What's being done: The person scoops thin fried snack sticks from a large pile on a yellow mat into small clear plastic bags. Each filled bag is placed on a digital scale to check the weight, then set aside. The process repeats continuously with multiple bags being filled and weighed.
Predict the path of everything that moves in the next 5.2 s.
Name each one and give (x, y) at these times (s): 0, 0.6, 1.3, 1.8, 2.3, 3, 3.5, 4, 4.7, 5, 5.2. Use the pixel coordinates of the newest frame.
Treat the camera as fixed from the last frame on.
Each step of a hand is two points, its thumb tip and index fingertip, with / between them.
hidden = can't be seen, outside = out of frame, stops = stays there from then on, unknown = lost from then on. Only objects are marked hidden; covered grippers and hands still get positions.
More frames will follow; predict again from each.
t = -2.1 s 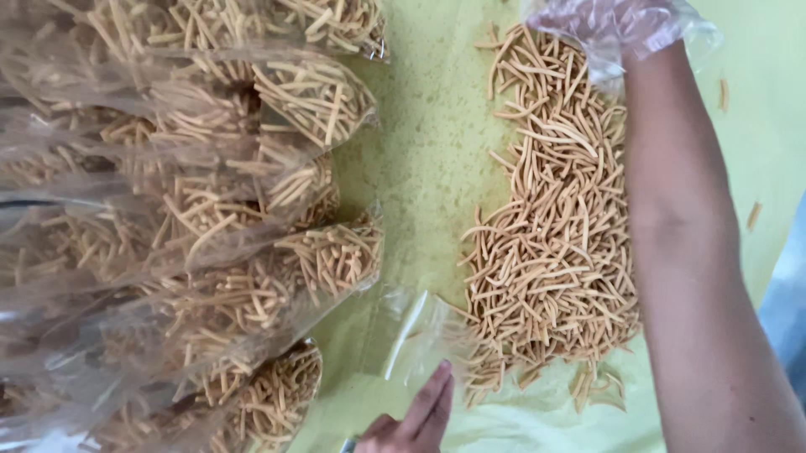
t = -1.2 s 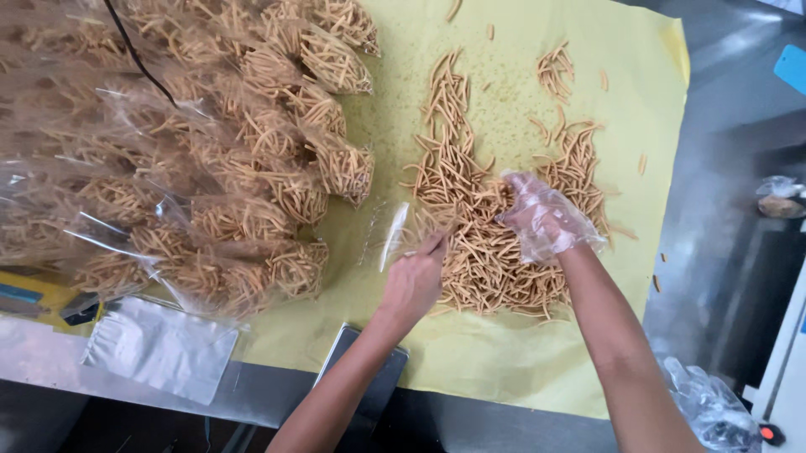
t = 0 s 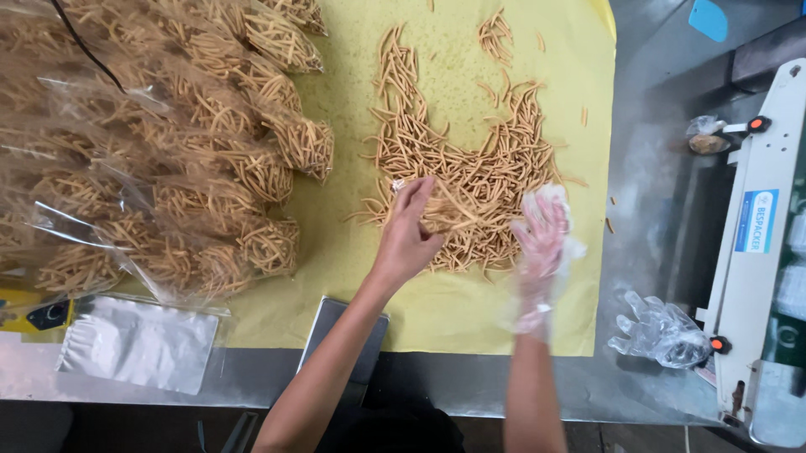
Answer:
clear plastic snack bag: (428, 211) (419, 211) (411, 212) (416, 216) (387, 237) (393, 269) (401, 271) (400, 268) (362, 346) (340, 378) (346, 395)
pile of fried snack sticks: (463, 182) (461, 175) (450, 155) (461, 160) stops
left hand: (442, 238)/(431, 179) (428, 239)/(421, 178) (425, 233)/(424, 173) (410, 247)/(397, 184) (380, 254)/(384, 221) (377, 296)/(377, 250) (391, 289)/(401, 243) (393, 288)/(393, 238) (355, 398)/(363, 341) (340, 422)/(352, 371) (347, 441)/(359, 394)
right hand: (551, 232)/(559, 199) (502, 196)/(485, 188) (528, 178)/(513, 157) (507, 234)/(519, 199) (419, 230)/(458, 214) (440, 257)/(467, 230) (484, 245)/(500, 222) (437, 282)/(476, 238) (413, 284)/(433, 240) (418, 283)/(423, 264) (431, 277)/(436, 262)

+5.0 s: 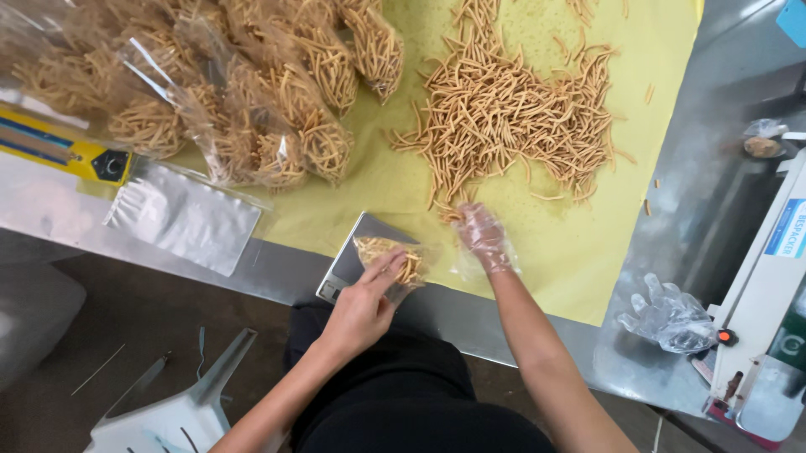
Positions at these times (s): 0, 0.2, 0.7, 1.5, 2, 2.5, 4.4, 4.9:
clear plastic snack bag: (390, 260) (392, 278) (391, 284) (391, 291) (399, 290) (389, 296) (394, 14) (402, 18)
left hand: (383, 301)/(405, 254) (385, 321)/(407, 277) (385, 317)/(397, 286) (382, 305)/(392, 277) (390, 304)/(402, 280) (357, 309)/(365, 285) (392, 67)/(376, 27) (258, 265)/(231, 248)
right hand: (453, 223)/(461, 206) (467, 220)/(474, 207) (503, 215)/(511, 211) (525, 232)/(530, 231) (450, 304)/(453, 287) (542, 245)/(556, 239) (493, 218)/(490, 202) (413, 173)/(404, 141)

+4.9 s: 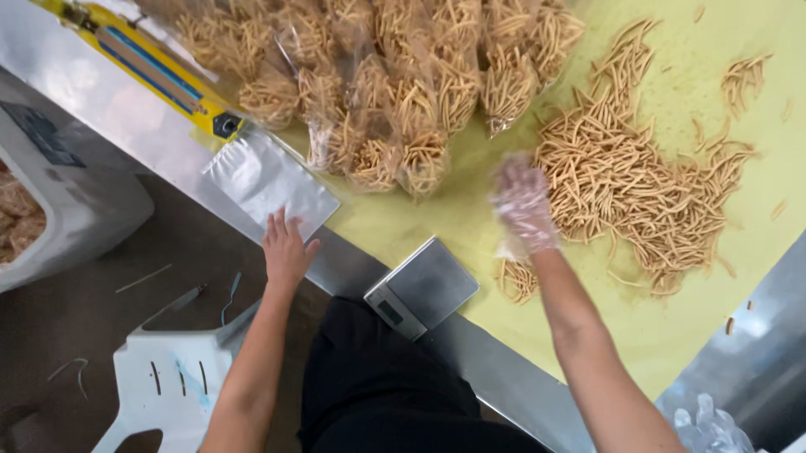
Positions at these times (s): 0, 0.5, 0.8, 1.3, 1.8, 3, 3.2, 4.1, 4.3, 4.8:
clear plastic snack bag: (271, 182) (263, 183) (268, 184) (289, 203) (555, 178) (559, 202) (594, 210) (641, 226) (632, 233) (629, 234)
pile of fried snack sticks: (630, 182) (631, 186) (627, 191) (620, 190) (619, 166) (670, 165) stops
left hand: (314, 244)/(296, 220) (287, 235)/(284, 229) (286, 207)/(284, 196) (289, 252)/(287, 250) (532, 235)/(556, 211) (598, 240)/(608, 235) (605, 254)/(637, 224) (610, 249)/(637, 185) (597, 254)/(634, 191) (596, 261)/(633, 207)
right hand: (492, 202)/(495, 167) (555, 249)/(578, 225) (487, 291)/(490, 264) (721, 253)/(704, 233) (611, 196)/(656, 187) (721, 282)/(715, 253) (702, 270)/(703, 251) (713, 280)/(700, 261) (619, 273)/(620, 246) (608, 239)/(632, 224)

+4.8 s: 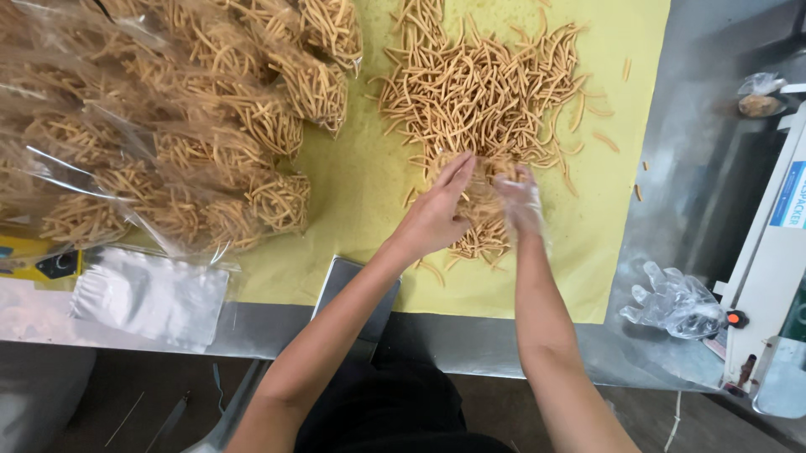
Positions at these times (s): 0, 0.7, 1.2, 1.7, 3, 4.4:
clear plastic snack bag: (472, 189) (488, 201) (449, 247) (379, 332) (370, 323) (366, 353)
pile of fried snack sticks: (479, 101) (479, 101) (479, 101) (476, 118) (477, 140) (477, 140)
left hand: (465, 222)/(470, 157) (474, 225)/(491, 161) (420, 310)/(446, 219) (353, 382)/(380, 319) (374, 362)/(382, 330) (358, 381)/(374, 336)
right hand: (494, 179)/(511, 153) (496, 207)/(554, 179) (573, 191)/(587, 182) (510, 146)/(524, 128) (472, 207)/(500, 170) (522, 252)/(526, 251)

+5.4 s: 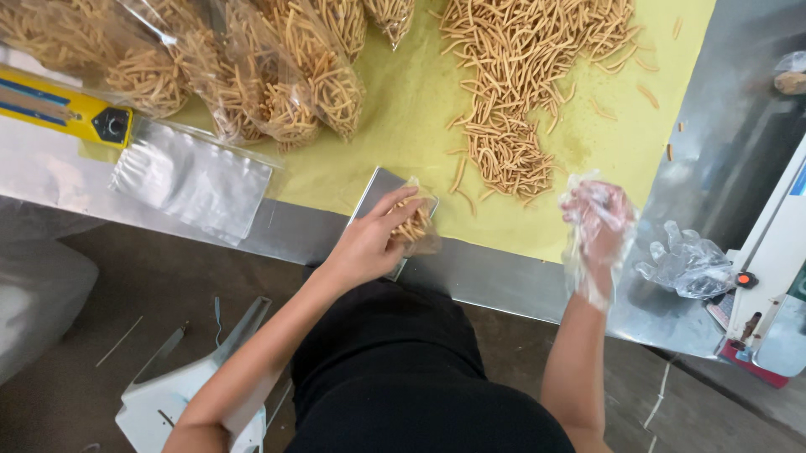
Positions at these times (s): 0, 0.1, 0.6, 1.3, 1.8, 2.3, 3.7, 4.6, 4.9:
clear plastic snack bag: (413, 220) (414, 219) (407, 220) (411, 220) (396, 220) (399, 220) (459, 143) (345, 79) (345, 79)
left hand: (397, 244)/(424, 196) (396, 244)/(421, 199) (390, 232)/(402, 197) (398, 203)/(419, 184) (386, 222)/(401, 198) (382, 221)/(392, 193) (424, 140)/(440, 121) (254, 206)/(231, 185) (251, 218)/(239, 201)
right hand: (608, 195)/(591, 187) (590, 184)/(580, 182) (525, 176)/(526, 184) (526, 169)/(531, 168) (397, 222)/(397, 217) (403, 220)/(398, 206) (547, 224)/(557, 218) (495, 198)/(505, 185) (491, 202)/(499, 189)

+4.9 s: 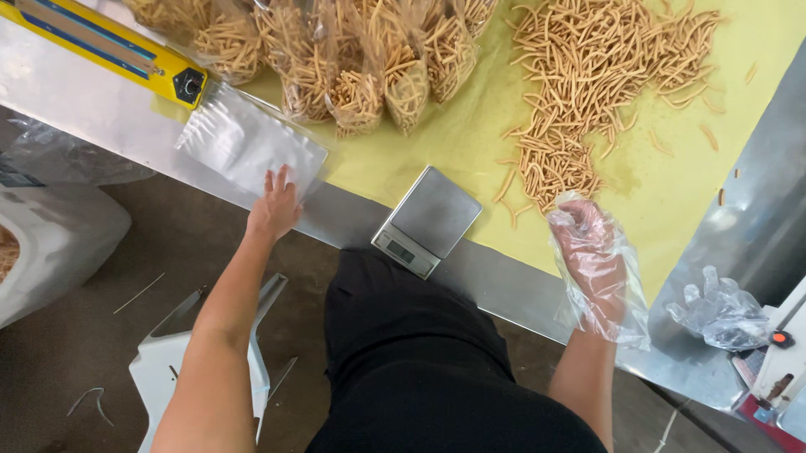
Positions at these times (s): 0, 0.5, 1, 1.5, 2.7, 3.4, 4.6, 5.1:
clear plastic snack bag: (254, 145) (256, 153) (228, 120) (502, 149) (566, 72) (563, 96) (610, 91) (599, 93)
pile of fried snack sticks: (589, 73) (589, 73) (589, 73) (609, 31) (579, 62) (628, 17) outside outside
left hand: (298, 209)/(290, 191) (283, 205)/(282, 200) (243, 136)/(245, 136) (495, 158)/(478, 144) (570, 108)/(597, 67) (608, 135)/(638, 83) (596, 123)/(619, 50) (595, 128)/(630, 59)
right hand: (554, 223)/(563, 210) (548, 228)/(557, 220) (562, 230)/(612, 220) (542, 117)/(612, 96) (597, 116)/(637, 82) (663, 117)/(721, 99) (590, 132)/(595, 124) (687, 102)/(726, 85)

